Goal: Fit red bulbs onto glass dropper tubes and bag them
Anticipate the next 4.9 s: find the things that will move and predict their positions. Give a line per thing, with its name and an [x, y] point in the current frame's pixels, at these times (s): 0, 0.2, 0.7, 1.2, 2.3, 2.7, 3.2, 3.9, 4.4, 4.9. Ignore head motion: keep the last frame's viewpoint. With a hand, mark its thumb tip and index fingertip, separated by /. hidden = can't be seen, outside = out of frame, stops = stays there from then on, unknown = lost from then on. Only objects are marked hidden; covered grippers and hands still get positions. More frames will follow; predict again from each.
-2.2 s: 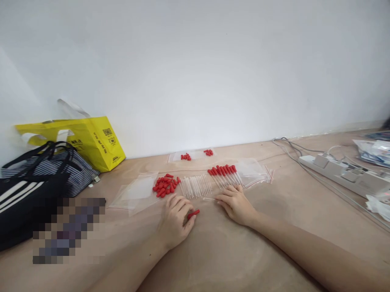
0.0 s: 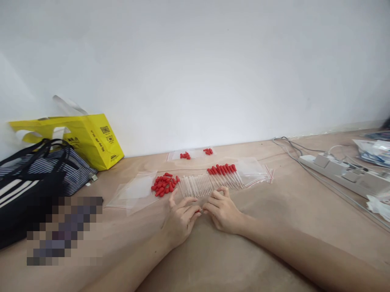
red rubber bulb: [199, 212] [199, 211] [195, 209] [196, 213] [218, 169] hidden hidden hidden hidden hidden
glass dropper tube: [205, 211] [204, 211] [206, 207] [206, 210] [222, 176] hidden hidden hidden hidden hidden
red rubber bulb: hidden hidden hidden hidden hidden [168, 190] [182, 192] [193, 207] [192, 202] [194, 202]
left hand: [198, 210]/[202, 215] [198, 209]/[202, 211] [196, 210]/[199, 209] [197, 212]/[200, 215] [173, 192]/[171, 189] [171, 190]/[169, 190] [178, 195]/[178, 195] [196, 208]/[197, 205] [191, 202]/[195, 204] [192, 203]/[198, 203]
right hand: [207, 209]/[205, 212] [204, 212]/[204, 211] [212, 207]/[209, 209] [211, 208]/[208, 214] [222, 175]/[222, 174] [215, 177]/[217, 180] [214, 180]/[214, 182] [214, 206]/[216, 203] [213, 198]/[214, 202] [209, 203]/[208, 207]

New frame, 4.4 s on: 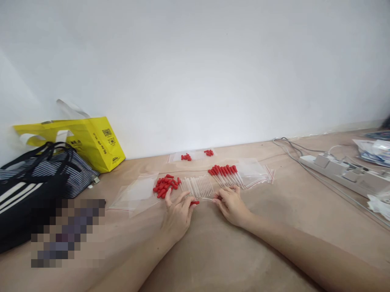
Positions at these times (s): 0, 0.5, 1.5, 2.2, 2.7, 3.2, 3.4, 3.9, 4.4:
red rubber bulb: [194, 203] [196, 203] [195, 207] [195, 209] [194, 208] [210, 172] stops
glass dropper tube: [210, 200] [208, 203] [206, 205] [206, 207] [205, 208] [215, 181] hidden hidden hidden
left hand: [193, 203]/[197, 205] [194, 204]/[200, 204] [197, 206]/[199, 207] [196, 208]/[197, 213] [197, 207]/[197, 210] [171, 191]/[170, 188] [175, 187]/[174, 186] [180, 175]/[176, 176] [180, 172]/[178, 175]
right hand: [215, 199]/[216, 203] [211, 204]/[210, 208] [208, 207]/[207, 206] [211, 207]/[210, 209] [209, 208]/[209, 210] [215, 178]/[217, 183] [214, 178]/[217, 180] [211, 181]/[214, 184] [210, 178]/[214, 182]

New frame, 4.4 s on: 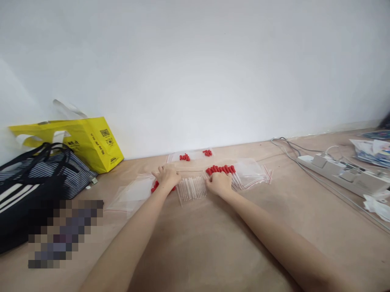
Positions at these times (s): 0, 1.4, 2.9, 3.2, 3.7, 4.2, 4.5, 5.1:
red rubber bulb: hidden [191, 208] [194, 211] [195, 216] [194, 212] [205, 175] stops
glass dropper tube: hidden [206, 205] [204, 211] [205, 214] [205, 210] [212, 186] [211, 181] hidden
left hand: [179, 173]/[177, 175] [192, 208]/[195, 205] [195, 211]/[197, 216] [198, 215]/[199, 220] [195, 212]/[196, 216] [180, 203]/[176, 194] [180, 203]/[174, 198] [165, 178]/[161, 179]
right hand: [208, 179]/[212, 183] [210, 204]/[212, 207] [211, 209]/[207, 213] [209, 212]/[206, 217] [208, 212]/[206, 211] [213, 188]/[213, 188] [211, 181]/[211, 181] [207, 181]/[209, 183]

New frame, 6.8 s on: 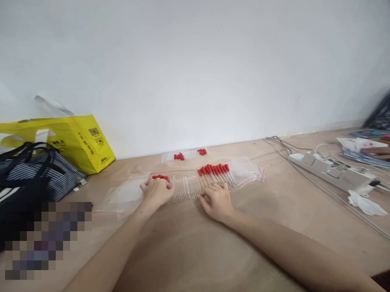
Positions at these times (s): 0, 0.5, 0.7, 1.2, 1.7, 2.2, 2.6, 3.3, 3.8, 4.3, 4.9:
glass dropper tube: [202, 195] [208, 188] [217, 186] [213, 186] [208, 192] [204, 199] [202, 202] [199, 204] [199, 210] [199, 209] [199, 206]
left hand: [174, 187]/[170, 196] [180, 186]/[180, 187] [158, 173]/[160, 174] [155, 175]/[155, 177] [189, 212]/[189, 210] [191, 206]/[193, 206] [188, 205]/[190, 205] [189, 205]/[191, 208] [190, 212]/[191, 216] [190, 211]/[193, 215] [190, 209]/[192, 208]
right hand: [200, 196]/[203, 199] [208, 187]/[207, 197] [219, 183]/[217, 193] [217, 185]/[213, 193] [212, 194]/[206, 193] [208, 202]/[202, 200] [204, 205]/[197, 202] [203, 208]/[196, 206] [209, 208]/[201, 210] [209, 207]/[202, 210] [205, 206]/[198, 204]

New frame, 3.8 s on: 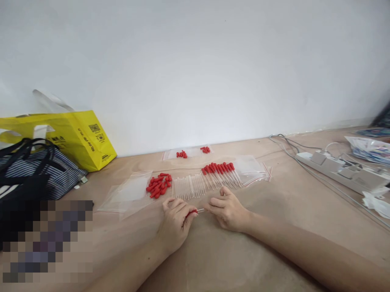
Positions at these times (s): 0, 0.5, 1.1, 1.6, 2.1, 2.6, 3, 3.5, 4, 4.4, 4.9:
red rubber bulb: [194, 211] [194, 211] [190, 208] [192, 209] [192, 214] [192, 208] [192, 211] [191, 211] [192, 210] [205, 172] [203, 171]
glass dropper tube: [204, 210] [204, 209] [204, 206] [204, 209] [203, 211] [206, 205] [205, 209] [204, 208] [205, 209] [209, 179] hidden
left hand: [195, 212]/[196, 216] [195, 211]/[197, 215] [195, 209]/[197, 208] [194, 210]/[197, 212] [197, 213]/[198, 216] [193, 210]/[197, 209] [195, 212]/[198, 210] [196, 212]/[199, 211] [193, 212]/[193, 201] [164, 191]/[163, 185] [164, 192]/[161, 191]
right hand: [215, 208]/[206, 210] [214, 207]/[207, 210] [211, 205]/[203, 204] [210, 207]/[207, 210] [207, 211]/[204, 215] [207, 209]/[204, 206] [209, 209]/[205, 209] [207, 209]/[202, 210] [210, 209]/[204, 206] [211, 178]/[210, 177] [207, 178]/[208, 179]

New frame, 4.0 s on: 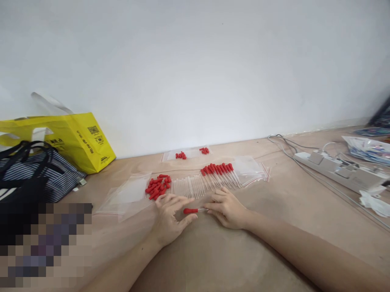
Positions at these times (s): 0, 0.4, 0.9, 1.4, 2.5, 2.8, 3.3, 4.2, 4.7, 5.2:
red rubber bulb: [191, 211] [204, 173] stops
glass dropper tube: [205, 210] [209, 180] hidden hidden hidden hidden hidden hidden hidden hidden
red rubber bulb: hidden hidden [158, 196] [158, 196] [190, 210] [192, 211] [192, 204] [191, 209] [193, 217] [191, 217]
glass dropper tube: hidden hidden hidden hidden [208, 206] [207, 206] [205, 201] [203, 209] [204, 214] [203, 214]
left hand: [193, 213]/[192, 202] [164, 193]/[163, 186] [163, 193]/[160, 192] [163, 190]/[161, 192] [192, 210]/[193, 211] [192, 211]/[195, 210] [191, 206]/[194, 204] [193, 209]/[195, 212] [196, 217]/[197, 220] [197, 217]/[197, 219]
right hand: [210, 210]/[203, 207] [210, 179]/[209, 178] [206, 179]/[207, 180] [206, 181]/[208, 183] [217, 205]/[219, 203] [212, 207]/[215, 203] [211, 200]/[212, 203] [208, 209]/[205, 212] [210, 214]/[209, 218] [206, 214]/[204, 217]

